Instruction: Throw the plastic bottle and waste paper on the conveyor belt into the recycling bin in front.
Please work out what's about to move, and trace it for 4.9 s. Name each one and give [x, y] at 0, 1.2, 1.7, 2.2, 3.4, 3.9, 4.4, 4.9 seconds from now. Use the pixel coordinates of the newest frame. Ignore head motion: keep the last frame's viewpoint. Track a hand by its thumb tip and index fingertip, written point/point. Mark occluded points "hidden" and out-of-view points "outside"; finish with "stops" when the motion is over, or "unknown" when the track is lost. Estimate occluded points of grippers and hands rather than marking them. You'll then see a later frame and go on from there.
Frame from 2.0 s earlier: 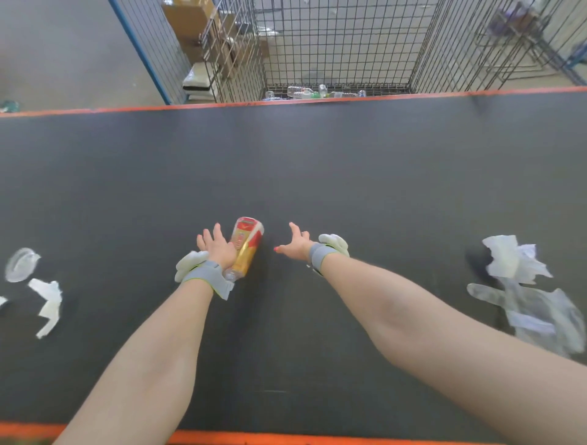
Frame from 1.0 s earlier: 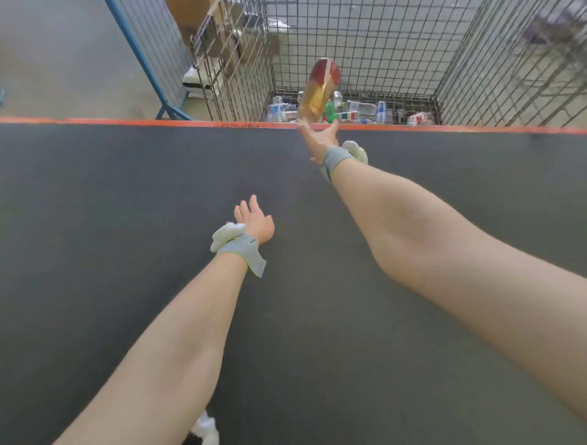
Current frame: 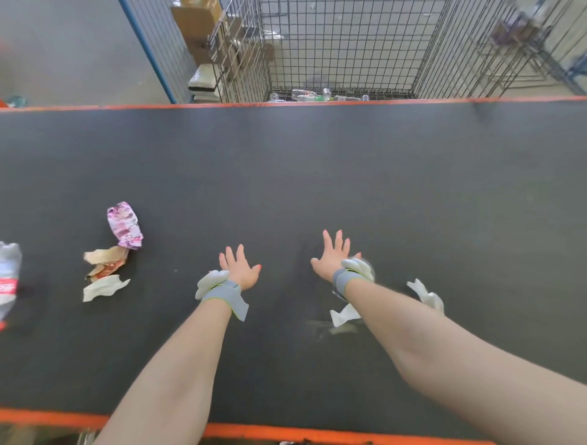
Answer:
clear cola bottle with red cap and red label: [7, 280] [193, 269] [261, 152] hidden hidden hidden hidden hidden
clear bottle with red neck ring: hidden hidden hidden hidden [144, 308] [231, 261] [281, 118] [340, 81]
left hand: [256, 265]/[236, 246] [214, 278]/[186, 252] [269, 146]/[244, 156] [278, 129]/[258, 133] [197, 311]/[174, 276] [243, 267]/[215, 248] [282, 103]/[284, 114] [270, 179]/[248, 174]
right hand: [317, 261]/[327, 232] [274, 244]/[272, 219] [307, 166]/[316, 149] [303, 147]/[314, 131] [277, 306]/[267, 270] [302, 265]/[294, 231] [316, 166]/[317, 140] [310, 176]/[310, 149]

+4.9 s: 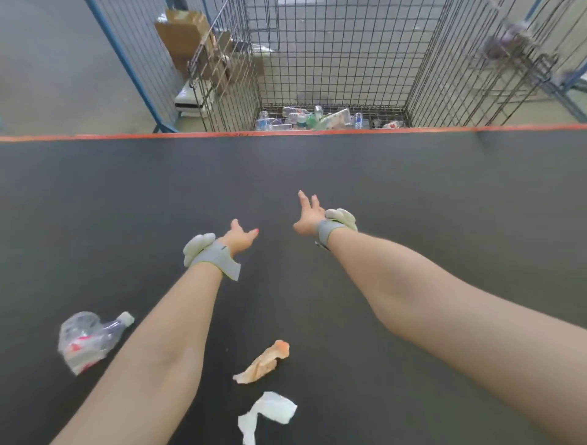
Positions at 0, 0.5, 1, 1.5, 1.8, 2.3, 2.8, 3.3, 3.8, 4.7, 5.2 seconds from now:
crushed clear bottle with white cap: [90, 340] [90, 340] [274, 327] [293, 194] [283, 119] hidden hidden hidden hidden hidden hidden
green-labelled sports drink bottle with white cap: hidden hidden hidden hidden hidden [62, 361] [62, 361] [258, 314] [297, 143] hidden hidden
left hand: [256, 231]/[231, 222] [213, 325]/[188, 299] [214, 322]/[194, 304] [255, 216]/[235, 202] [261, 219]/[242, 204] [220, 325]/[197, 304] [173, 335]/[156, 308] [200, 320]/[184, 297] [244, 225]/[230, 208] [216, 399]/[203, 346] [190, 311]/[202, 266]
right hand: [302, 225]/[301, 193] [253, 341]/[271, 295] [278, 355]/[282, 324] [290, 213]/[297, 201] [290, 158]/[308, 133] [288, 342]/[307, 296] [232, 353]/[252, 304] [249, 332]/[268, 280] [284, 138]/[321, 129] [256, 344]/[268, 300] [259, 288]/[267, 250]

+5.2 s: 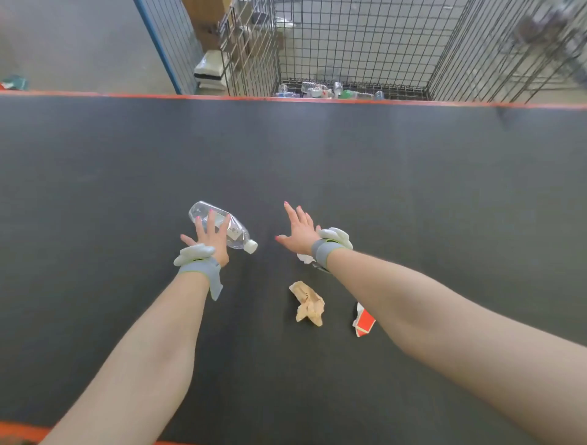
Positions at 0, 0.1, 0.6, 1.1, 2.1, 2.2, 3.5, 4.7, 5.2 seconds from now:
small clear bottle with white cap: [222, 227] [222, 227] [309, 99] hidden hidden hidden hidden hidden hidden
yellow drink bottle: hidden hidden hidden hidden [17, 324] [17, 324] [260, 215] hidden hidden
left hand: [215, 254]/[226, 214] [223, 245]/[243, 209] [287, 139]/[281, 140] [304, 169]/[282, 149] [206, 294]/[190, 272] [204, 296]/[188, 274] [268, 227]/[245, 225] [265, 274]/[245, 248] [245, 288]/[224, 260]
right hand: [279, 236]/[287, 203] [286, 229]/[295, 197] [333, 128]/[346, 116] [317, 153]/[331, 132] [265, 306]/[263, 274] [282, 306]/[282, 275] [299, 235]/[312, 203] [312, 278]/[331, 250] [290, 297]/[303, 260]

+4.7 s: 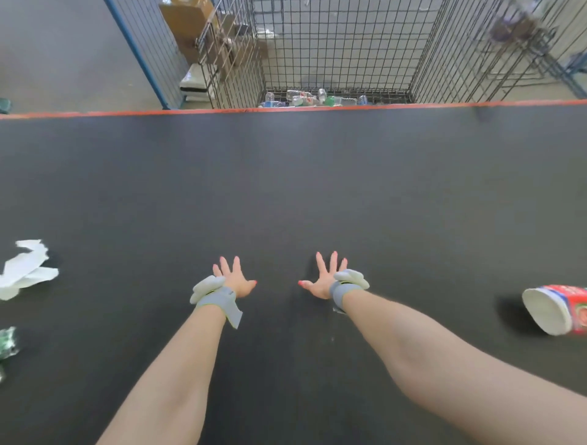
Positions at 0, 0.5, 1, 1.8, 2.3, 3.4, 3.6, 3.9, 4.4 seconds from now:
water bottle with red cap and red-green label: hidden hidden hidden hidden outside outside [181, 300] [228, 236] [291, 83]
left hand: [254, 281]/[233, 256] [233, 296]/[212, 269] [182, 378]/[198, 336] [215, 323]/[211, 290] [195, 324]/[186, 291] [155, 339]/[128, 305] [187, 323]/[162, 295] [241, 241]/[217, 239] [283, 98]/[265, 105]
right hand: [301, 283]/[319, 254] [279, 303]/[291, 265] [238, 341]/[243, 296] [261, 300]/[264, 270] [256, 310]/[266, 279] [236, 318]/[234, 277] [251, 302]/[250, 262] [286, 257]/[287, 222] [307, 137]/[317, 114]

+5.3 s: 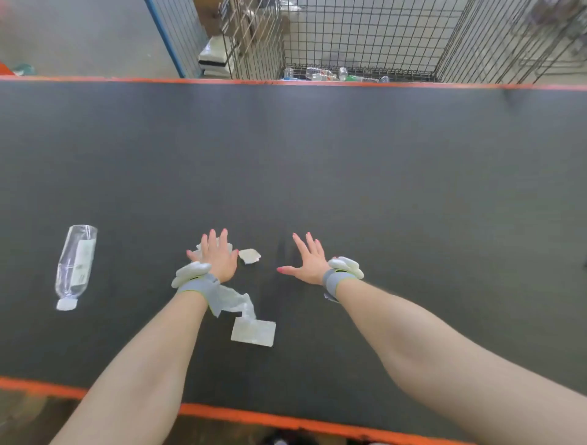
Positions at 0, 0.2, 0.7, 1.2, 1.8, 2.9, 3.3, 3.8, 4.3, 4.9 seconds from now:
clear bottle with white cap and white label: [76, 266] [76, 266] [76, 266] [280, 278] [324, 62] hidden hidden hidden hidden hidden
water bottle with green cap and green label: hidden hidden hidden hidden hidden hidden [93, 312] [198, 314] [275, 219] [327, 52]
left hand: [232, 247]/[222, 228] [227, 261]/[214, 242] [218, 277]/[199, 257] [232, 264]/[215, 248] [284, 150]/[267, 139] [267, 244]/[253, 225] [255, 256]/[237, 235] [210, 308]/[176, 273] [282, 207]/[247, 205] [303, 97]/[276, 110]
right hand: [279, 268]/[295, 234] [257, 314]/[255, 260] [288, 292]/[293, 257] [274, 290]/[285, 245] [309, 83]/[342, 69] [312, 273]/[327, 235] [302, 278]/[306, 236] [277, 279]/[280, 238] [312, 223]/[323, 190] [336, 83]/[354, 71]

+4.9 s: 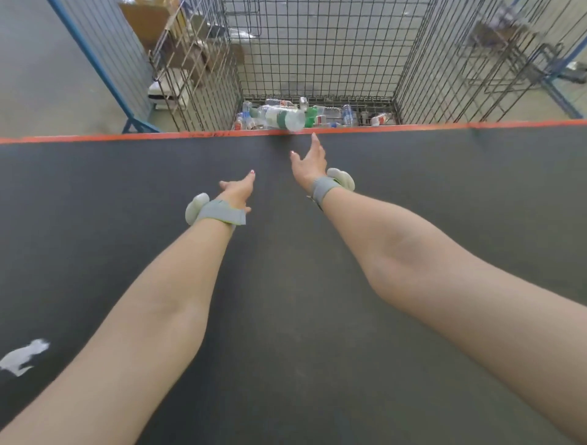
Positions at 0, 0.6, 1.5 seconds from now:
clear plastic bottle with white cap: hidden outside [244, 315]
left hand: [256, 172]/[225, 185] [160, 371]/[126, 345] [248, 298]/[248, 299]
right hand: [294, 153]/[314, 136] [271, 404]/[288, 350] [307, 298]/[327, 260]

